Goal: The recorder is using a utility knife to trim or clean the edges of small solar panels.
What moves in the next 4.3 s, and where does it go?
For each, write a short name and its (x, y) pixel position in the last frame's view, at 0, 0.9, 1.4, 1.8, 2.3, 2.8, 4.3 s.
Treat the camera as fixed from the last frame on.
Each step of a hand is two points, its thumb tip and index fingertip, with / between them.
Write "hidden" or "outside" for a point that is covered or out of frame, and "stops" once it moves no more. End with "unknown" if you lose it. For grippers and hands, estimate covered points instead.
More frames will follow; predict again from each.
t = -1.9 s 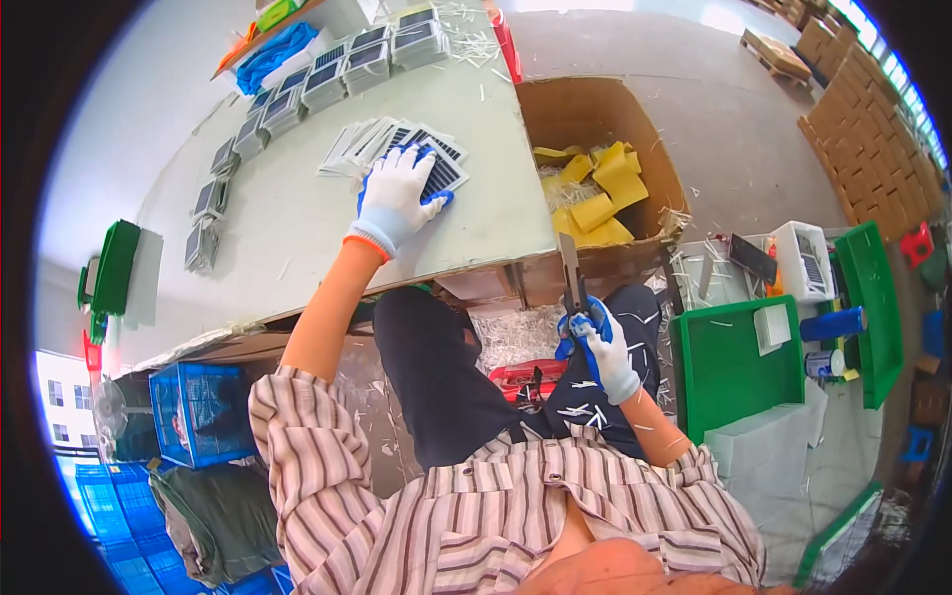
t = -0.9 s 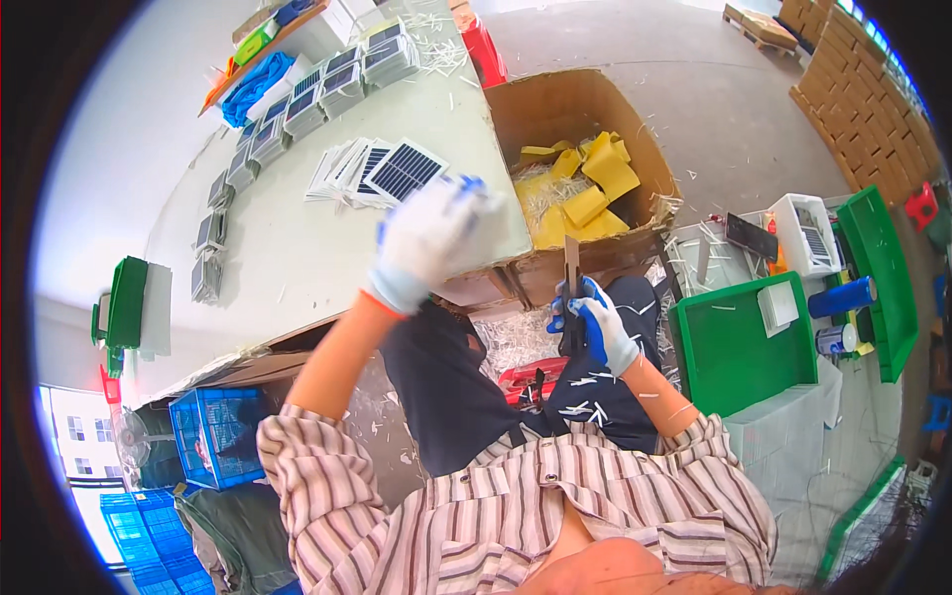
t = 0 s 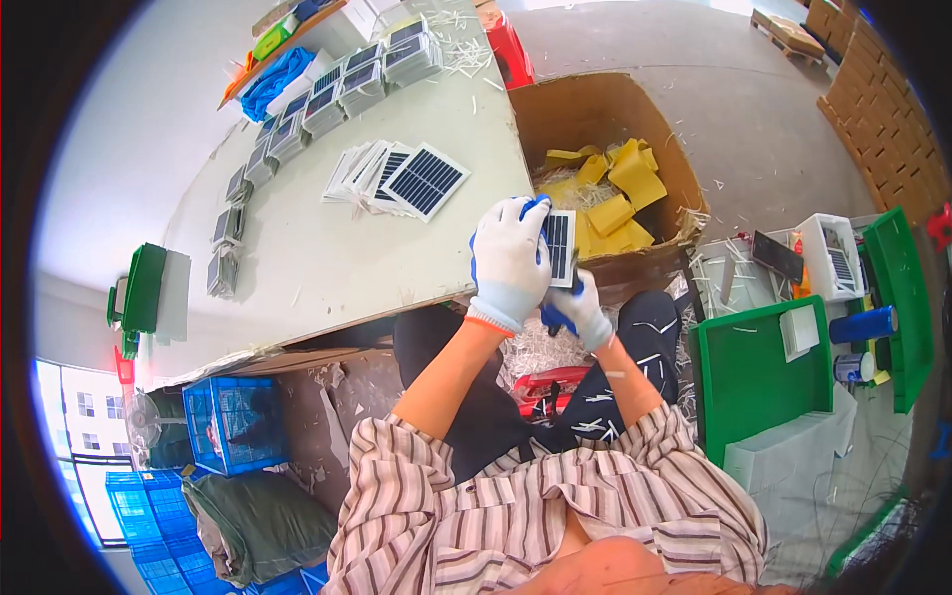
utility knife: (576, 277) (575, 263) (571, 288) (577, 261) (573, 313) (565, 194) (587, 225)
right hand: (539, 298)/(542, 292) (550, 270)/(548, 267) (542, 287)/(556, 269) (552, 258)/(548, 238) (546, 323)/(550, 308) (569, 224)/(547, 217) (551, 235)/(568, 207)

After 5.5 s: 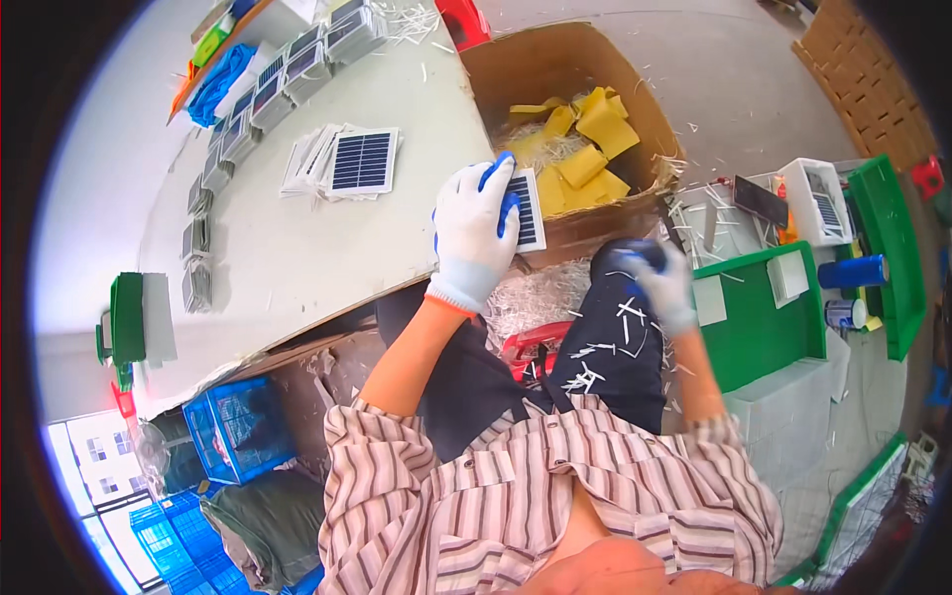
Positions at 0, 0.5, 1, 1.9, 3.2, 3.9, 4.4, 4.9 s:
utility knife: (643, 256) (546, 290) (550, 247) (555, 179) (524, 308) (558, 218) (552, 253) (550, 187)
small white-edged solar panel: (513, 211) (518, 204) (529, 212) (530, 192) (507, 209) (512, 207) (516, 210) (517, 213)
right hand: (630, 256)/(639, 251) (528, 300)/(530, 279) (526, 200)/(521, 196) (506, 189)/(519, 175) (513, 308)/(517, 296) (528, 236)/(526, 227) (525, 261)/(541, 234) (525, 195)/(531, 178)

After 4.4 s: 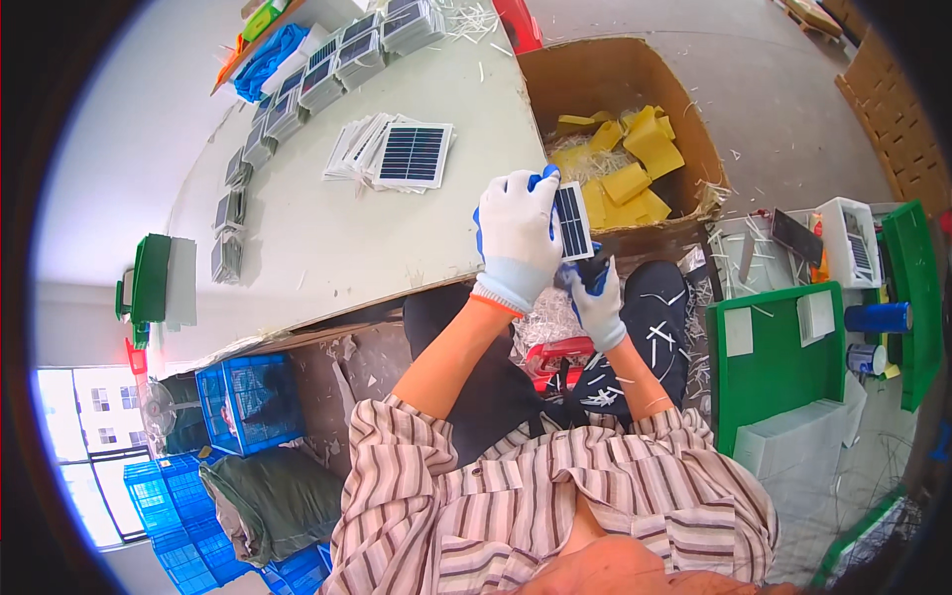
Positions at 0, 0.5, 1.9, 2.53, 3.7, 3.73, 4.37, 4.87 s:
utility knife: (591, 269) (596, 203) (607, 229) hidden (557, 170) (568, 170) (594, 279) (583, 196)
small white-edged solar panel: (562, 223) (563, 226) (741, 335) stops
small white-edged solar panel: (412, 155) (412, 155) (569, 228) (580, 219) (565, 233) (571, 235) (568, 226) (571, 224)
right hand: (562, 274)/(581, 248) (570, 208)/(577, 191) (579, 245)/(582, 239) (553, 219)/(567, 204) (561, 200)/(550, 193) (564, 207)/(554, 200) (558, 292)/(569, 274) (543, 203)/(563, 191)

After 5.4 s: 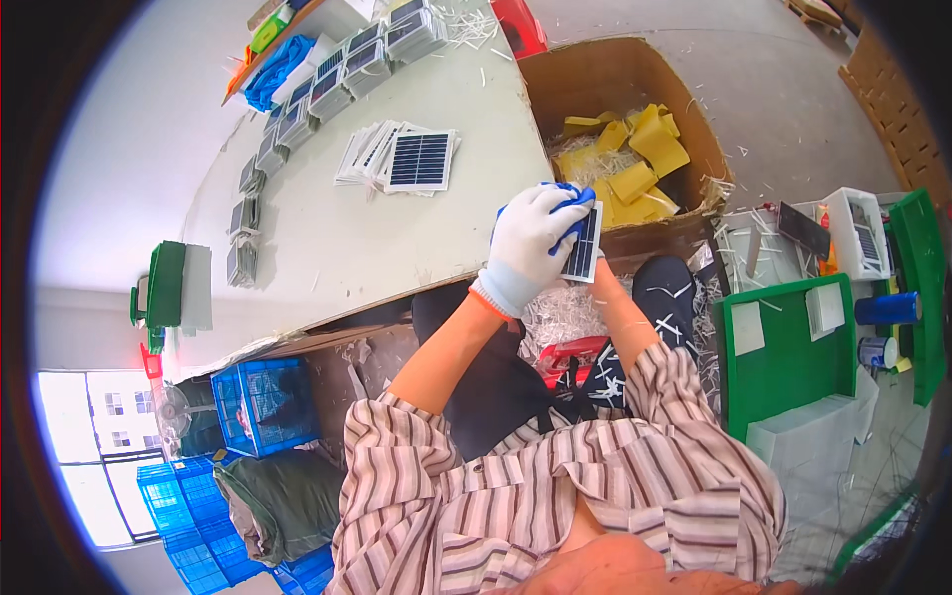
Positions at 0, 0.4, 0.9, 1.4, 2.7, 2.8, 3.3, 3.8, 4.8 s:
utility knife: (592, 207) (601, 218) (596, 251) (610, 242) (596, 249) (566, 314) (580, 291) (595, 269) (593, 265)
small white-edged solar panel: (574, 239) (566, 222) (566, 219) (568, 231) (744, 327) stops
small white-edged solar panel: (419, 161) (419, 161) (419, 161) (419, 161) (560, 221) (553, 221) (566, 222) (561, 236) (552, 229)
left hand: (566, 232)/(584, 202) (553, 218)/(570, 186) (552, 213)/(558, 177) (554, 219)/(559, 173) (551, 211)/(558, 179) (550, 213)/(557, 179) (559, 215)/(563, 175) (548, 211)/(554, 183) (547, 225)/(554, 178)
right hand: (566, 194)/(560, 196) (570, 239)/(574, 235) (563, 249)/(577, 229) (598, 248)/(596, 215) (563, 266)/(565, 260) (552, 318)/(554, 307) (571, 185)/(558, 185) (564, 281)/(562, 270) (562, 262)/(564, 251)

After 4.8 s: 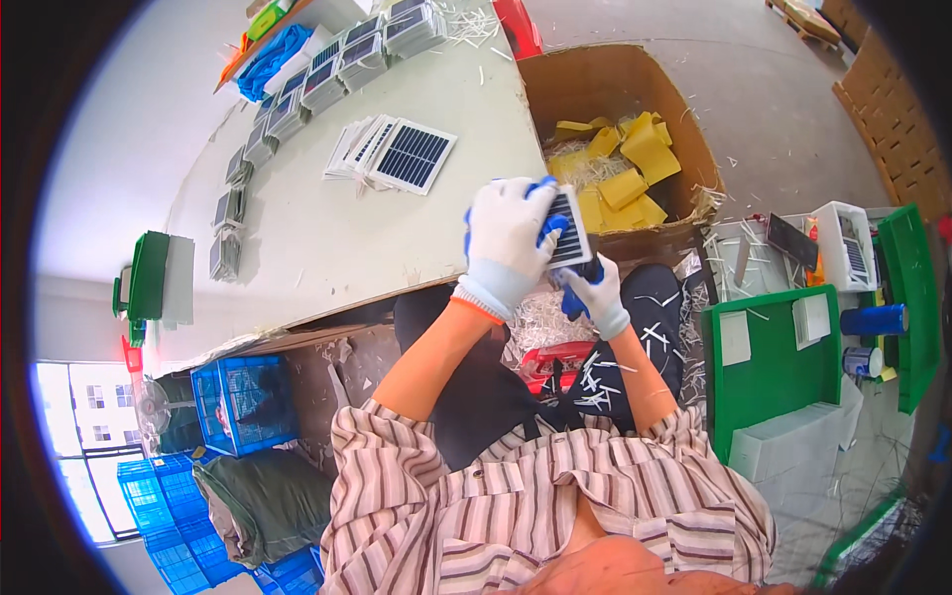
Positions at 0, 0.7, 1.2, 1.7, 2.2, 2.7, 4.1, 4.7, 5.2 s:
utility knife: (591, 269) (588, 272) (584, 197) (594, 197) (605, 198) (601, 229) (773, 302) (670, 282) (582, 310)
small white-edged solar panel: (556, 231) (568, 224) (562, 213) (575, 228) (574, 226) (565, 220) (731, 301) (737, 339) (737, 339)
small white-edged solar panel: (412, 156) (412, 156) (412, 156) (412, 156) (412, 156) (412, 156) (455, 167) (565, 238) (577, 224)
left hand: (549, 227)/(559, 179) (560, 220)/(560, 177) (553, 205)/(557, 170) (555, 210)/(572, 177) (558, 217)/(576, 181) (547, 213)/(554, 176) (453, 185)/(451, 153) (545, 223)/(553, 188) (562, 218)/(571, 181)
right hand: (560, 265)/(562, 254) (558, 268)/(575, 250) (558, 202)/(577, 189) (549, 195)/(556, 194) (595, 204)/(604, 193) (565, 244)/(568, 241) (746, 309)/(751, 308) (653, 284)/(663, 273) (560, 310)/(566, 292)

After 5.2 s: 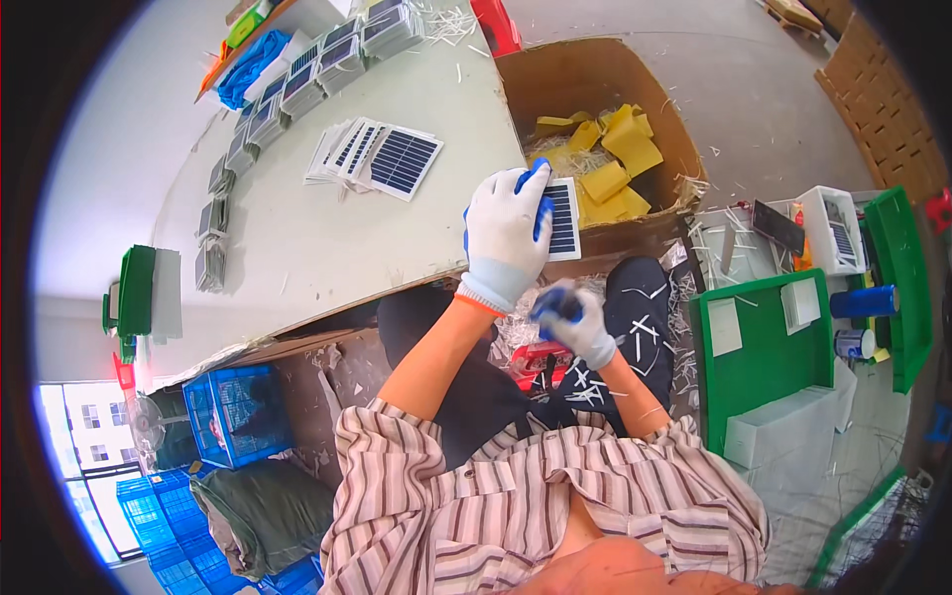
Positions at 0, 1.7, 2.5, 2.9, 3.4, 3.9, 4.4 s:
utility knife: (564, 305) (568, 244) (572, 235) (574, 230) (575, 267) (651, 262) (725, 259)
small white-edged solar panel: (550, 219) (530, 232) (554, 226) (537, 228) (547, 220) (547, 215) (671, 249)
left hand: (537, 213)/(543, 176) (515, 217)/(513, 176) (549, 217)/(550, 179) (531, 218)/(549, 176) (544, 206)/(545, 168) (544, 200)/(551, 167) (440, 177)/(425, 145)
right hand: (541, 307)/(546, 289) (539, 242)/(537, 233) (545, 193)/(541, 189) (547, 247)/(548, 246) (547, 274)/(560, 253) (550, 188)/(558, 183) (692, 262)/(697, 255)

